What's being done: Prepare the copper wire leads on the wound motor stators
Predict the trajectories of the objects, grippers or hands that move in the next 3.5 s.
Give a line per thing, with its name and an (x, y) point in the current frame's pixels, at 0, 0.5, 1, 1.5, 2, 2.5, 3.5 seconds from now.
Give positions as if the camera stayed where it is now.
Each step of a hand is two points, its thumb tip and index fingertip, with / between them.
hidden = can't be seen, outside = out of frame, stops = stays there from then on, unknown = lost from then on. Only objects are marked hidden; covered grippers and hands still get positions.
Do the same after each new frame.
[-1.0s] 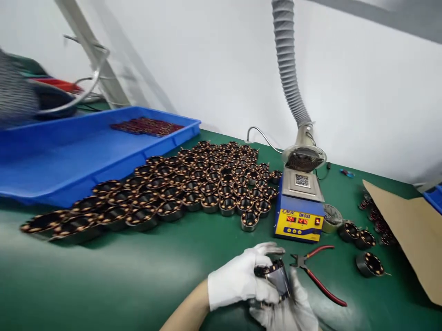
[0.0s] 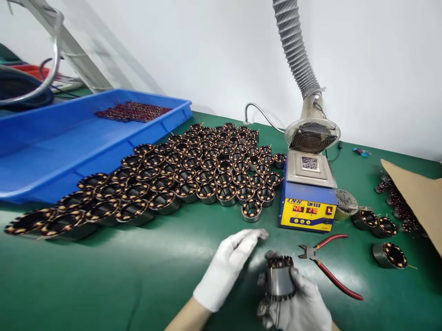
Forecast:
copper-wound motor stator: (280, 278) (275, 283) (275, 280) (286, 269) (279, 274) (274, 284) (273, 281)
left hand: (260, 240)/(270, 242) (288, 280)/(291, 264) (281, 260)/(282, 252) (288, 310)/(291, 254) (277, 251)/(277, 240) (283, 251)/(283, 246) (273, 255)/(269, 255)
right hand: (291, 270)/(267, 271) (288, 272)/(270, 267) (284, 272)/(273, 264) (297, 254)/(270, 256) (291, 264)/(271, 259) (265, 290)/(269, 276) (263, 288)/(272, 278)

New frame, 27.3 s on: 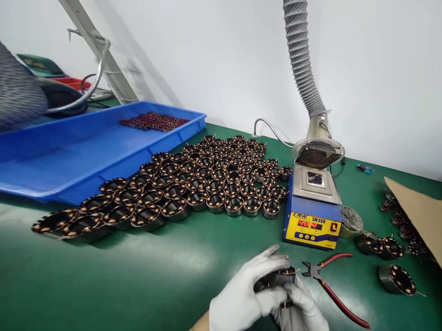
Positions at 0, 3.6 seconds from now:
left hand: (282, 291)/(288, 266) (269, 269)/(269, 273)

